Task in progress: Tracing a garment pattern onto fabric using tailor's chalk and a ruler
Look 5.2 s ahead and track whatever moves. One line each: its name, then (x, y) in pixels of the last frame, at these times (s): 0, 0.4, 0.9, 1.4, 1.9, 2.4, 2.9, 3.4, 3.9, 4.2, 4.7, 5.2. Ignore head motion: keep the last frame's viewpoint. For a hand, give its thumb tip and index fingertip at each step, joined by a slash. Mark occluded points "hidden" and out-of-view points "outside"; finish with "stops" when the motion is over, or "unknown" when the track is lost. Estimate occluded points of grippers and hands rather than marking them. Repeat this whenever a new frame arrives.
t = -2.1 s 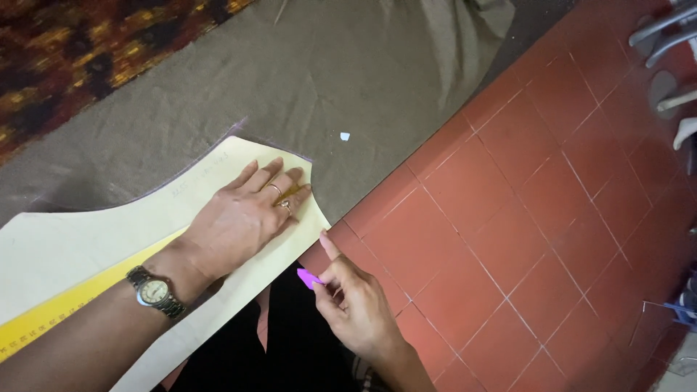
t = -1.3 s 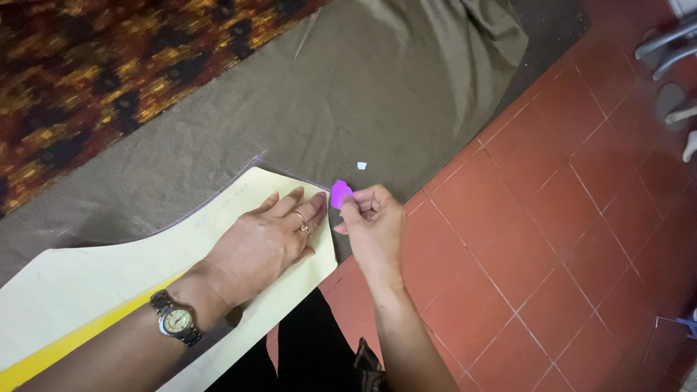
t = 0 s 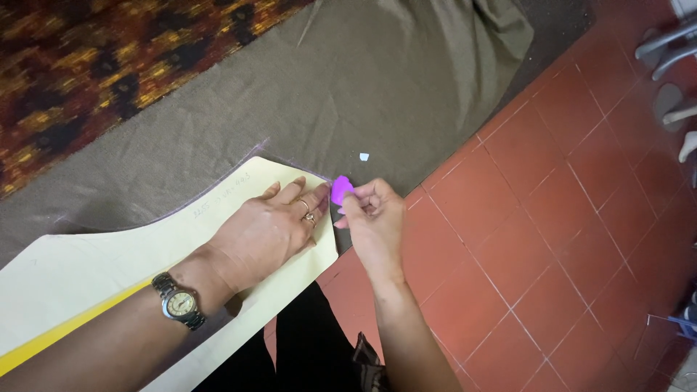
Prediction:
purple tailor's chalk: (342, 191) (340, 189) (342, 195) (343, 182) (347, 173) (392, 115) stops
small white chalk piece: (364, 157) (364, 157) (364, 157) (364, 157) (364, 157) (364, 157) (362, 154) (344, 188) (336, 200) (332, 203) (330, 203) (335, 216)
left hand: (310, 246)/(316, 214) (310, 247)/(319, 211) (311, 246)/(316, 215) (311, 244)/(319, 216) (309, 246)/(320, 216) (309, 244)/(319, 212) (309, 243)/(318, 214) (311, 245)/(319, 217) (312, 246)/(321, 226) (313, 246)/(321, 229) stops
right hand: (348, 198)/(346, 198) (346, 196)/(345, 196) (347, 202)/(345, 201) (349, 191)/(347, 192) (351, 182)/(352, 180) (390, 136)/(397, 140) (363, 161)/(369, 157) (348, 192)/(346, 185) (340, 204)/(343, 202) (337, 207)/(336, 206) (340, 205)/(337, 204) (340, 217)/(340, 216)

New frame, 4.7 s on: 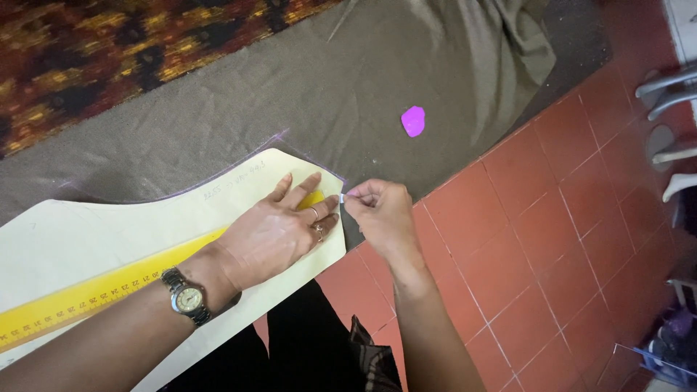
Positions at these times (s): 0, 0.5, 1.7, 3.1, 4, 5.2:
small white chalk piece: (342, 198) (346, 212) (347, 219) (348, 236) (423, 211) (366, 175)
left hand: (316, 237)/(326, 224) (309, 236)/(325, 225) (318, 256)/(325, 242) (322, 271)/(333, 253) (196, 259)/(215, 227) (178, 244)/(188, 207)
right hand: (351, 202)/(348, 200) (351, 214)/(350, 213) (352, 223)/(352, 224) (357, 239)/(357, 243) (434, 208)/(434, 217) (378, 172)/(380, 175)

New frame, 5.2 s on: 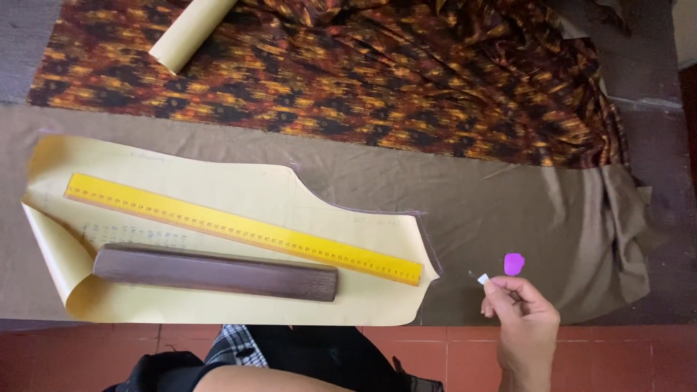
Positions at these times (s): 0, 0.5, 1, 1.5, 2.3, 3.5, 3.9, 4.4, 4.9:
small white chalk piece: (484, 279) (447, 251) (327, 173) (291, 163) (292, 164) (296, 343) (279, 342) (276, 341) (273, 336)
left hand: (306, 238)/(327, 220) (310, 298)/(339, 266) (265, 210)/(280, 189) (267, 204)/(282, 186) (272, 203)/(287, 187) (239, 344)/(263, 338) (255, 339)/(258, 338) stops
right hand: (488, 283)/(489, 286) (450, 255)/(452, 255) (330, 176)/(331, 175) (294, 166)/(295, 165) (294, 167)/(295, 166) (297, 353)/(298, 353) (282, 350)/(281, 350) (278, 349)/(277, 351) (279, 345)/(277, 351)

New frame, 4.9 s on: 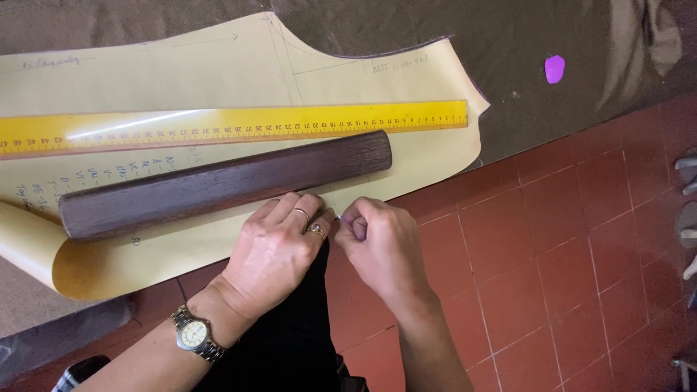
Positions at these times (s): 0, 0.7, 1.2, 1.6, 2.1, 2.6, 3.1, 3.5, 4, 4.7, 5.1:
small white chalk piece: (339, 219) (364, 223) (173, 49) (137, 35) (139, 36) outside (250, 231) (225, 269) (220, 267) (229, 272) (226, 264)
left hand: (322, 225)/(323, 225) (310, 250)/(328, 231) (147, 136)/(140, 94) (141, 130)/(153, 78) (136, 133)/(153, 75) (130, 127)/(146, 78) (176, 285)/(187, 267) (200, 267)/(198, 259) (190, 265)/(182, 282) (183, 265)/(183, 277) (191, 262)/(188, 265)
right hand: (348, 225)/(350, 231) (367, 230)/(368, 233) (180, 56)/(187, 53) (138, 39)/(147, 39) (142, 41)/(146, 41) outside (256, 242)/(256, 241) (233, 273)/(232, 283) (231, 271)/(230, 277) (240, 278)/(243, 281) (235, 273)/(232, 275)

